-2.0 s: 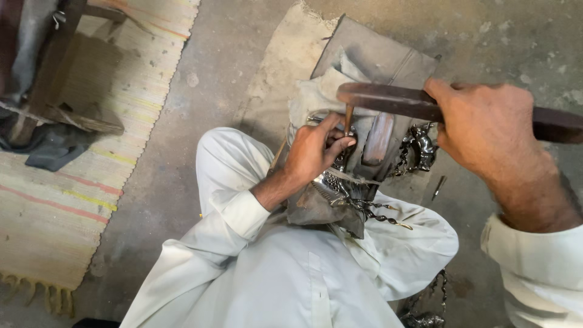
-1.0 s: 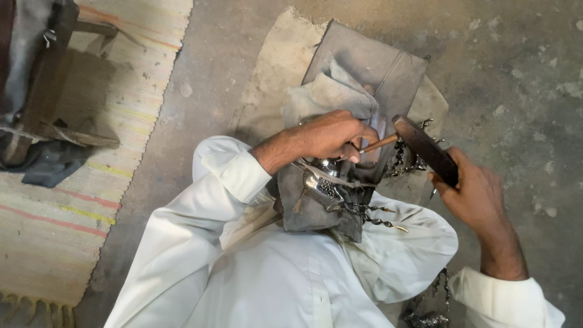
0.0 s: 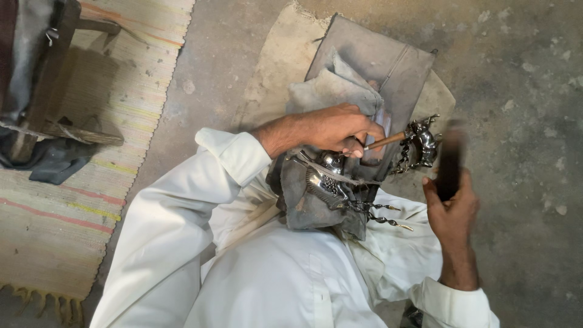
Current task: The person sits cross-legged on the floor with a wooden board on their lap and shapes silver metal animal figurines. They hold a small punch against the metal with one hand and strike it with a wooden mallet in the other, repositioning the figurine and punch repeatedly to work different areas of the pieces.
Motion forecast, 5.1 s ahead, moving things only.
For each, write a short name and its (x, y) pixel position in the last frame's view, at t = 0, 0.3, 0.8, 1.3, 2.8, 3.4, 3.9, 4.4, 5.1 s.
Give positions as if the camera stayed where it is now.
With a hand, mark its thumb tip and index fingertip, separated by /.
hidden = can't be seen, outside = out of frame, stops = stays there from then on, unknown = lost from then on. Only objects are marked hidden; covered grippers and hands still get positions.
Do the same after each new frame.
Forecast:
dark wooden mallet stick: (448, 175) (446, 170) (450, 140) (447, 108) (447, 170) (464, 116) (456, 77) (448, 106) (421, 138)
small wooden-handled punch: (379, 143) (377, 142) (367, 131) (351, 125) (374, 144) (361, 128) (343, 124) (329, 130) (324, 109)
left hand: (362, 160)/(376, 148) (359, 159)/(372, 145) (356, 147)/(365, 131) (348, 143)/(345, 125) (357, 159)/(372, 147) (354, 147)/(354, 130) (344, 144)/(334, 128) (339, 144)/(324, 129) (334, 132)/(332, 111)
right hand: (424, 180)/(442, 174) (433, 181)/(449, 171) (435, 151)/(451, 133) (436, 118)/(438, 93) (441, 178)/(450, 163) (442, 138)/(460, 122) (438, 101)/(461, 80) (429, 113)/(419, 94) (403, 159)/(407, 139)

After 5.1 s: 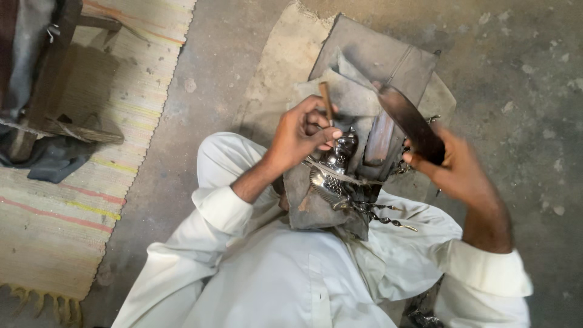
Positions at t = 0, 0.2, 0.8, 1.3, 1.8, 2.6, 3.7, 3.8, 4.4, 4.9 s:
dark wooden mallet stick: (424, 138) (419, 171) (433, 187) (434, 192) (465, 138) (457, 161) (402, 213) (388, 217) (371, 237) (389, 209)
small wooden-handled punch: (328, 108) (366, 124) (383, 155) (386, 137) (355, 130) (379, 144) (303, 117) (291, 120) (286, 133) (351, 116)
left hand: (337, 132)/(335, 111) (357, 150)/(364, 128) (363, 168)/(380, 154) (368, 151)/(380, 139) (355, 147)/(348, 130) (366, 161)/(380, 142) (311, 138)/(311, 120) (299, 139)/(300, 122) (293, 150)/(294, 135) (348, 141)/(354, 122)
right hand: (406, 159)/(410, 140) (399, 186)/(403, 175) (422, 193)/(440, 184) (422, 196)/(433, 183) (437, 136)/(463, 130) (446, 173)/(461, 157) (386, 208)/(390, 200) (372, 209)/(375, 208) (367, 203)/(368, 192) (380, 201)/(379, 189)

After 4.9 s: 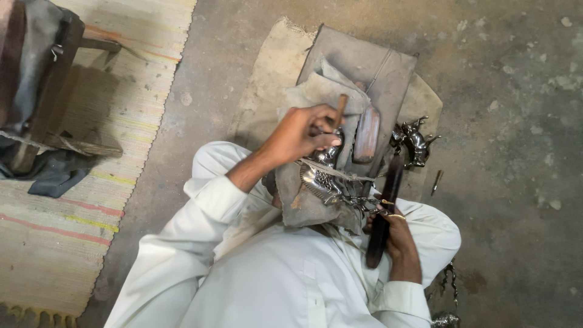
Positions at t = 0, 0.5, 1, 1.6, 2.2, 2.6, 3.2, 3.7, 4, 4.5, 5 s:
dark wooden mallet stick: (385, 210) (421, 180) (450, 146) (433, 148) (446, 173) (445, 193) (431, 167) (443, 163) (439, 162) (437, 159) (436, 187)
small wooden-handled punch: (339, 117) (366, 136) (363, 131) (366, 134) (375, 146) (376, 157) (368, 137) (364, 134) (362, 133) (368, 140) (377, 155)
left hand: (337, 141)/(342, 122) (356, 153)/(362, 133) (352, 148)/(357, 129) (356, 150)/(361, 132) (358, 160)/(368, 146) (354, 165)/(368, 155) (354, 154)/(363, 138) (353, 153)/(358, 134) (354, 153)/(357, 132) (355, 155)/(367, 136) (357, 167)/(366, 155)
right hand: (375, 201)/(374, 191) (402, 188)/(410, 175) (434, 154)/(447, 135) (420, 159)/(434, 146) (424, 181)/(434, 168) (416, 196)/(432, 190) (422, 174)/(435, 160) (433, 169)/(435, 151) (428, 172)/(430, 149) (428, 169)/(433, 146) (412, 194)/(425, 184)

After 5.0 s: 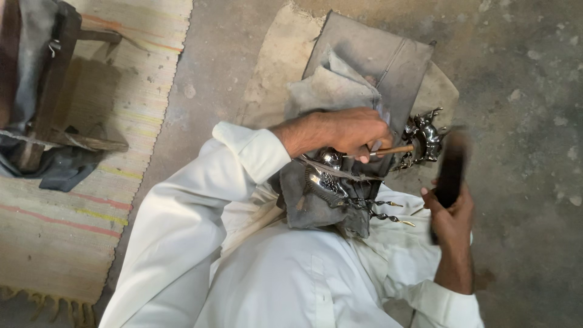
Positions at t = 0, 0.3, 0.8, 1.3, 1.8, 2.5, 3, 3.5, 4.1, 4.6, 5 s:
dark wooden mallet stick: (448, 184) (425, 192) (448, 166) (455, 150) (439, 165) (448, 167) (452, 187) (420, 197) (459, 174) (469, 135) (453, 137)
small wooden-handled punch: (386, 151) (385, 155) (379, 136) (375, 134) (367, 110) (381, 141) (385, 155) (383, 148) (379, 144) (368, 135) (354, 143)
left hand: (365, 164)/(375, 152) (363, 165)/(377, 156) (364, 155)/(373, 136) (362, 153)/(367, 134) (363, 138)/(363, 119) (364, 157)/(378, 138) (364, 165)/(377, 155) (364, 164)/(375, 149) (362, 159)/(374, 142) (359, 152)/(363, 131) (350, 156)/(345, 140)
right hand: (422, 191)/(436, 181) (406, 204)/(422, 193) (430, 173)/(446, 161) (445, 162)/(452, 144) (420, 176)/(431, 165) (436, 174)/(450, 159) (424, 196)/(437, 186) (403, 213)/(418, 207) (446, 181)/(460, 170) (452, 146)/(475, 144) (446, 144)/(451, 125)

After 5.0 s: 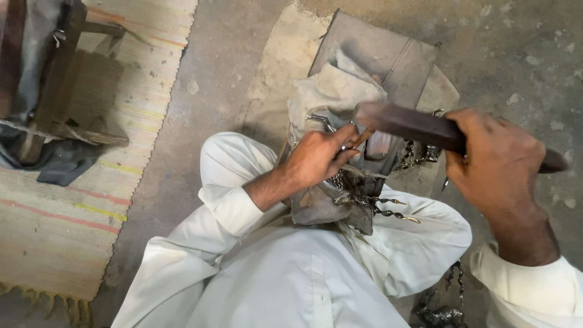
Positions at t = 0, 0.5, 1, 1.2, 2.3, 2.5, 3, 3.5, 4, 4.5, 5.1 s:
dark wooden mallet stick: (457, 137) (447, 157) (452, 175) (463, 172) (431, 190) (440, 179) (418, 158) (431, 198) (419, 207) stops
small wooden-handled punch: (358, 141) (375, 137) (385, 145) (388, 148) (366, 128) (352, 138) (320, 127) (290, 145) (277, 147) (282, 160) (283, 180)
silver horned animal figurine: (337, 176) (337, 176) (337, 176) (337, 176) (337, 176) (337, 176) (337, 176) (337, 176) (335, 160) stops
grey cloth strap: (351, 169) (351, 169) (351, 169) (351, 169) (351, 169) (351, 169) (351, 169) (336, 163) (335, 163) (334, 167) (323, 192)
left hand: (354, 154)/(350, 138) (367, 156)/(372, 137) (369, 160)/(382, 143) (369, 163)/(379, 148) (360, 151)/(361, 129) (354, 155)/(351, 135) (331, 142)/(324, 136) (302, 156)/(296, 145) (294, 149)/(279, 162) (295, 168)/(282, 176) (289, 187)/(290, 182)
right hand: (450, 144)/(456, 124) (432, 167)/(448, 155) (443, 188)/(456, 175) (438, 191)/(453, 181) (409, 202)/(418, 190) (421, 184)/(436, 179) (412, 171)/(416, 147) (416, 220)/(404, 197) (385, 222)/(392, 213) stops

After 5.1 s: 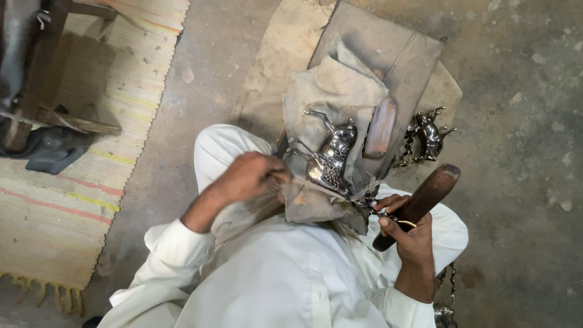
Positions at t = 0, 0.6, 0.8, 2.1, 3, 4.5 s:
dark wooden mallet stick: (418, 207) (417, 208) (417, 208) (426, 243) (420, 219) (468, 143)
small wooden-handled punch: (279, 175) (280, 154) (266, 140) hidden (248, 108) (333, 131)
grey cloth strap: (319, 190) (324, 178) (322, 171) (320, 174) (328, 178) (328, 178)
left hand: (284, 182)/(286, 177) (294, 159)/(277, 159) (276, 147)/(275, 139) (316, 90)/(313, 88) (262, 116)/(255, 101) (347, 144)/(337, 131)
right hand: (381, 221)/(389, 212) (383, 219)/(389, 211) (384, 222)/(391, 212) (410, 228)/(408, 232) (408, 219)/(407, 202) (452, 161)/(442, 125)

